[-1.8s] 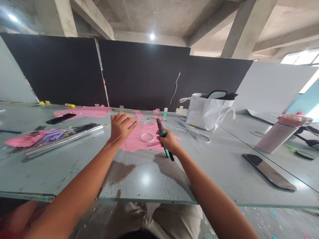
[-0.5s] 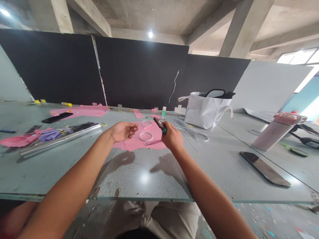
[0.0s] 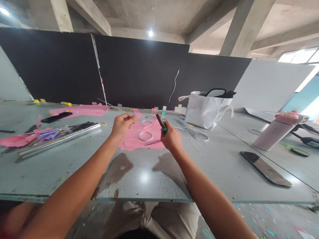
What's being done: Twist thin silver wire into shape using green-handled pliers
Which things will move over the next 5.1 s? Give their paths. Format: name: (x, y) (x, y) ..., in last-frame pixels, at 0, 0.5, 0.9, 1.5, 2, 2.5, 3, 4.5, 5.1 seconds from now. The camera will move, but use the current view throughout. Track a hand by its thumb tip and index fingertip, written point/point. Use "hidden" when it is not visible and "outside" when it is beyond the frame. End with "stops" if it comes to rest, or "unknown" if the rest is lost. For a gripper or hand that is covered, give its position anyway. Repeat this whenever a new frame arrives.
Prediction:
green-handled pliers: (163, 128) (161, 129) (161, 130) (164, 127) (157, 130) (158, 130) (162, 130) (153, 134) (153, 133)
thin silver wire piece: (125, 112) (121, 109) (113, 106) (116, 109) (135, 115) (138, 117) (141, 121) (142, 120) (146, 120)
left hand: (140, 117)/(135, 120) (137, 112)/(135, 116) (135, 111)/(133, 114) (137, 115)/(136, 117) (141, 115)/(142, 116) (143, 117)/(141, 118) (142, 122)/(142, 124) (145, 119)/(144, 123) (146, 120)/(144, 124)
right hand: (164, 133)/(160, 127) (158, 130)/(156, 124) (155, 133)/(154, 129) (159, 129)/(157, 124) (152, 133)/(150, 129) (152, 133)/(151, 125) (155, 129)/(156, 124) (148, 139)/(146, 133) (148, 136)/(147, 133)

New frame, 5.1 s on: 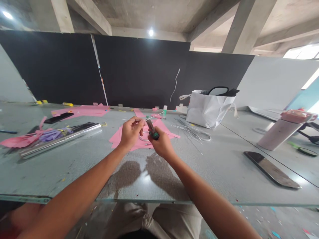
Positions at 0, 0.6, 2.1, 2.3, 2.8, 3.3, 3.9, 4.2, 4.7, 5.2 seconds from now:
green-handled pliers: (154, 133) (155, 132) (156, 130) (159, 129) (156, 135) (155, 131) (160, 134) (155, 135) (155, 132) (160, 134)
thin silver wire piece: (146, 119) (145, 120) (144, 122) (141, 121) (141, 128) (144, 122) (143, 122) (142, 128) (144, 122) (141, 120)
left hand: (146, 120)/(144, 124) (142, 118)/(144, 125) (147, 121)/(146, 125) (140, 117)/(142, 125) (145, 124)/(143, 124) (147, 120)/(144, 126) (143, 124)/(145, 122) (145, 123)/(142, 125) (148, 119)/(142, 128) (140, 122)/(142, 122)
right hand: (149, 136)/(148, 133) (150, 135)/(151, 135) (157, 133)/(153, 129) (157, 132)/(156, 131) (151, 137)/(151, 137) (153, 135)/(151, 132) (155, 135)/(155, 134) (150, 138)/(150, 136) (153, 136)/(151, 134) (155, 135)/(155, 133)

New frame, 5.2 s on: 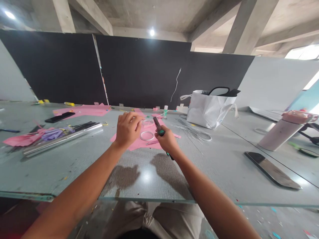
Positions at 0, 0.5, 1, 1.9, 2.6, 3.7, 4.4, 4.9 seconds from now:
left hand: (141, 121)/(143, 121) (145, 123)/(143, 124) (147, 121)/(145, 130) (145, 122)/(143, 125) (141, 122)/(141, 132) (144, 122)/(142, 126) stops

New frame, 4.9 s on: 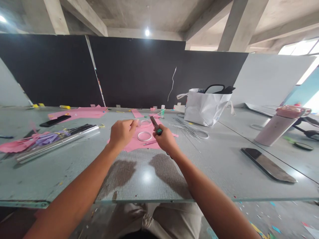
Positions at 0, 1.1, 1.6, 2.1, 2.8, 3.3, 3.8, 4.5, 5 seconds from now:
thin silver wire piece: (138, 121) (141, 127) (140, 126) (141, 124) (144, 129) (141, 123) (140, 124) (143, 124) (140, 121)
left hand: (137, 120)/(138, 126) (141, 126)/(141, 129) (141, 124)/(140, 126) (143, 121)/(142, 128) (144, 131)/(145, 137) (138, 126)/(145, 127) (140, 124)/(140, 126) (144, 121)/(143, 129) (138, 126)/(147, 127)

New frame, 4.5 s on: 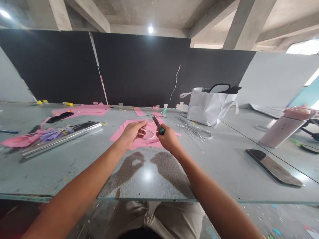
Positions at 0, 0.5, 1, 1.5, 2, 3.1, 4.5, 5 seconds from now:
left hand: (147, 119)/(146, 128) (142, 124)/(150, 125) (144, 122)/(144, 124) (146, 120)/(143, 125) (140, 121)/(141, 129) (146, 121)/(145, 123) (144, 121)/(143, 125) (142, 124)/(145, 124)

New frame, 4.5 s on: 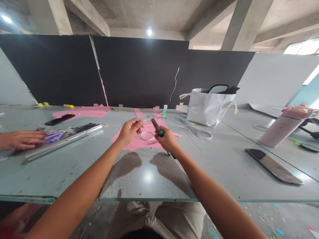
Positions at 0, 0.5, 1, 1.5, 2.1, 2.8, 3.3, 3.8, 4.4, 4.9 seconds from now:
left hand: (144, 122)/(143, 126) (142, 125)/(145, 125) (145, 121)/(143, 123) (148, 120)/(146, 125) (140, 124)/(149, 124) (146, 123)/(144, 123) (146, 120)/(144, 124) (143, 126)/(142, 132) (142, 125)/(144, 125) (144, 125)/(143, 127)
right hand: (155, 136)/(155, 134) (156, 135)/(157, 133) (156, 135)/(157, 133) (158, 132)/(158, 130) (159, 133)/(160, 132) (156, 135)/(157, 133) (156, 134)/(157, 132) (162, 132)/(160, 130) (158, 135)/(158, 133) (157, 136)/(157, 134)

